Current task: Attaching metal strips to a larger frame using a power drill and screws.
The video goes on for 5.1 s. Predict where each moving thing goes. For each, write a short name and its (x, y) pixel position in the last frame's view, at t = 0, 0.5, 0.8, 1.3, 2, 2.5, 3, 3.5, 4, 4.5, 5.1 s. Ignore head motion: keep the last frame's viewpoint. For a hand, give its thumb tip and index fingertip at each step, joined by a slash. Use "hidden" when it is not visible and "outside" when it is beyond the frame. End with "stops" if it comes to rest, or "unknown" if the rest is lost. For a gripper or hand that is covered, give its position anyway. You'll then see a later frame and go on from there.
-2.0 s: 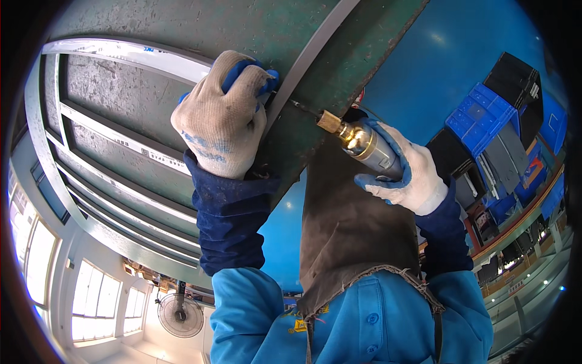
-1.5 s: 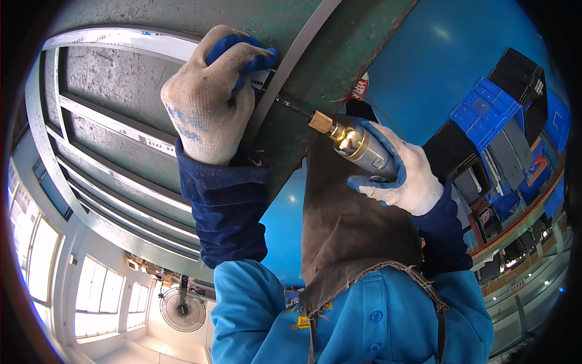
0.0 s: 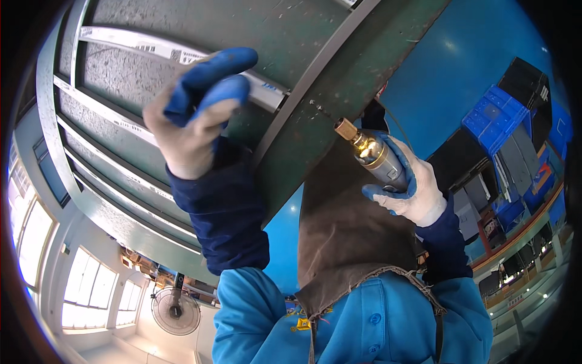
gold and grey power screwdriver: (376, 157) (370, 151) (372, 147) (367, 145) (360, 155) (380, 173) (360, 187) (358, 178) stops
left hand: (222, 113)/(208, 70) (255, 111)/(232, 60) (263, 102)/(245, 59) (264, 99)/(244, 58) (264, 96)/(243, 56) (246, 99)/(243, 63) (248, 165)/(226, 131) (259, 162)/(236, 123) (259, 156)/(241, 130) (262, 155)/(240, 129) (262, 169)/(237, 126)
right hand: (370, 196)/(381, 139) (361, 187)/(379, 135) (364, 182)/(377, 130) (362, 184)/(379, 133) (354, 192)/(367, 141) (366, 202)/(381, 156) (356, 215)/(365, 172) (353, 213)/(360, 166) (357, 201)/(369, 166) stops

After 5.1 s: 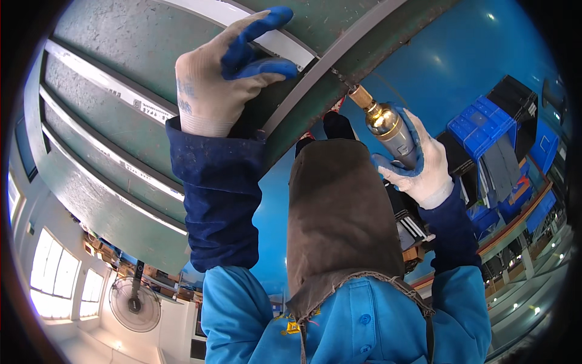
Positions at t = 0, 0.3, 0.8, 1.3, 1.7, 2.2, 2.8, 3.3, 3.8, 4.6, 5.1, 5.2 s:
gold and grey power screwdriver: (389, 129) (404, 134) (391, 106) (357, 139) (351, 150) (364, 167) (383, 151) (378, 147) (373, 137) (378, 129) (375, 135) (372, 137)
handful of screws: hidden hidden (192, 118) hidden hidden hidden (197, 136) (222, 119) (227, 103) (235, 76) stops
silver screw: hidden hidden hidden hidden (248, 81) (273, 93) (308, 88) (305, 83) (296, 83) hidden hidden hidden
left hand: (292, 67)/(269, 13) (146, 76)/(154, 23) (169, 85)/(165, 47) (198, 53)/(212, 45) (233, 80)/(263, 54) (258, 99)/(283, 69) (171, 127)/(177, 88) (211, 96)/(208, 68) (187, 96)/(193, 65) (258, 60)/(250, 55) (259, 58)/(246, 54) (261, 58)/(245, 53)
right hand: (376, 161)/(397, 111) (396, 171)/(410, 115) (381, 154)/(389, 78) (347, 182)/(358, 109) (344, 193)/(356, 123) (355, 209)/(363, 143) (376, 188)/(389, 134) (370, 188)/(381, 131) (375, 176)/(379, 116) (380, 169)/(382, 111) (367, 177)/(376, 122) (367, 177)/(376, 122)

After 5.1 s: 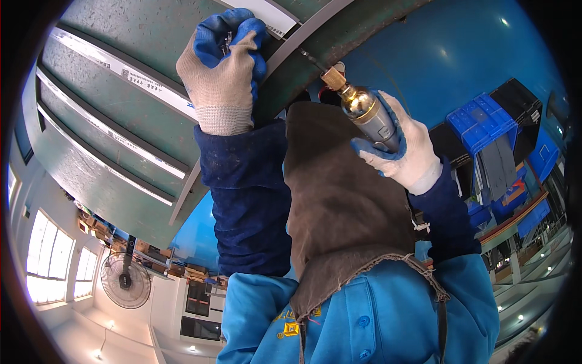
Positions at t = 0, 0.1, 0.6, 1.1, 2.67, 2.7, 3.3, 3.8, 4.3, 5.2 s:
gold and grey power screwdriver: (366, 113) (364, 115) (366, 108) (408, 103) (347, 57) stops
handful of screws: (226, 43) (225, 44) (229, 38) (153, 120) (169, 143) (172, 133) hidden hidden (177, 145) hidden
silver screw: hidden hidden hidden hidden (251, 108) (250, 109) (241, 114) hidden hidden hidden
left hand: (250, 28)/(239, 24) (252, 28)/(238, 23) (245, 23)/(233, 12) (133, 123)/(134, 99) (171, 138)/(176, 116) (183, 131)/(181, 107) (216, 114)/(194, 82) (219, 115)/(200, 82) (181, 143)/(191, 92) (210, 132)/(212, 118)
right hand: (356, 155)/(369, 100) (356, 155)/(369, 100) (359, 149)/(373, 94) (388, 144)/(410, 99) (278, 116)/(271, 105) (274, 115)/(269, 106) (258, 114)/(257, 113) (261, 95)/(262, 78) (231, 119)/(198, 111) (233, 134)/(212, 130)

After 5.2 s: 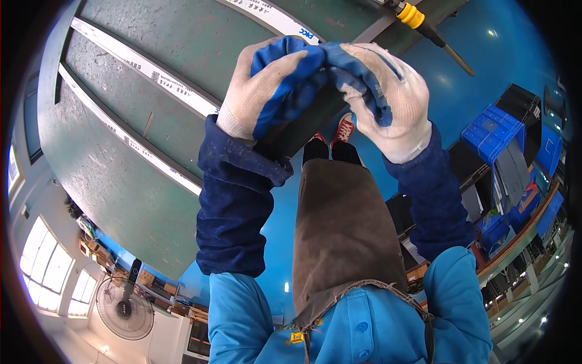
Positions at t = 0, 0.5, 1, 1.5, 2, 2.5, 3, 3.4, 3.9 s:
silver screw: hidden (345, 81) (328, 78) hidden hidden hidden hidden hidden hidden
left hand: (313, 72)/(312, 63) (307, 60)/(300, 38) (279, 63)/(281, 24) (273, 64)/(284, 21) (284, 61)/(270, 26) (237, 68)/(257, 44) (235, 139)/(219, 103) (244, 134)/(227, 99) (231, 144)/(229, 102)
right hand: (333, 85)/(338, 52) (352, 103)/(363, 78) (340, 85)/(341, 64) (345, 73)/(341, 42) (346, 78)/(341, 40) (283, 104)/(278, 76) (300, 136)/(292, 125) (290, 134)/(298, 122) (294, 133)/(284, 114)

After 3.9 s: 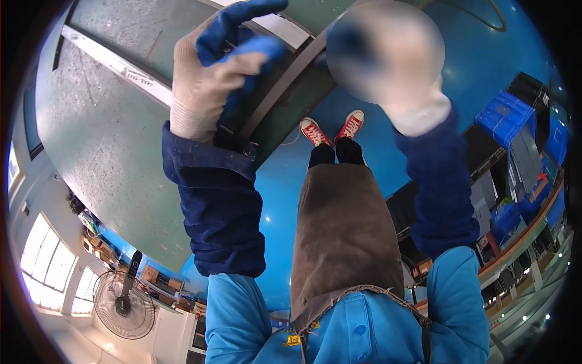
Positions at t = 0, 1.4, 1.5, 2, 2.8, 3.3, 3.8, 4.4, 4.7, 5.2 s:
left hand: (270, 44)/(265, 12) (176, 27)/(268, 2) (168, 29)/(263, 4) (263, 43)/(245, 9) (262, 52)/(257, 16) (264, 58)/(260, 14) (217, 34)/(237, 13) (190, 91)/(145, 98) (207, 79)/(151, 83) (203, 77)/(152, 81)
right hand: (343, 57)/(336, 27) (256, 70)/(237, 44) (256, 63)/(240, 38) (335, 73)/(334, 48) (319, 70)/(316, 41) (333, 72)/(325, 29) (274, 76)/(241, 45) (282, 148)/(280, 129) (276, 143)/(271, 125) (268, 144)/(261, 124)

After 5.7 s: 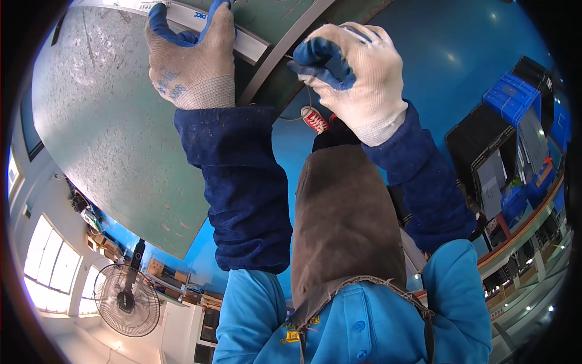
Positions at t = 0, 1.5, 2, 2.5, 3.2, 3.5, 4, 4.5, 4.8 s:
gold and grey power screwdriver: hidden hidden hidden hidden hidden hidden hidden (458, 36) (368, 130)
handful of screws: hidden (171, 127) (168, 140) hidden hidden hidden hidden hidden hidden
left hand: (234, 2)/(170, 12) (114, 124)/(160, 42) (101, 140)/(140, 62) (212, 7)/(165, 17) (225, 11)/(171, 14) outside/(170, 6) (203, 20)/(149, 37) (210, 6)/(152, 29) outside/(154, 18)
right hand: (311, 75)/(311, 54) (222, 110)/(194, 73) (253, 102)/(224, 53) (313, 86)/(303, 64) (313, 79)/(320, 39) (315, 73)/(322, 32) unknown

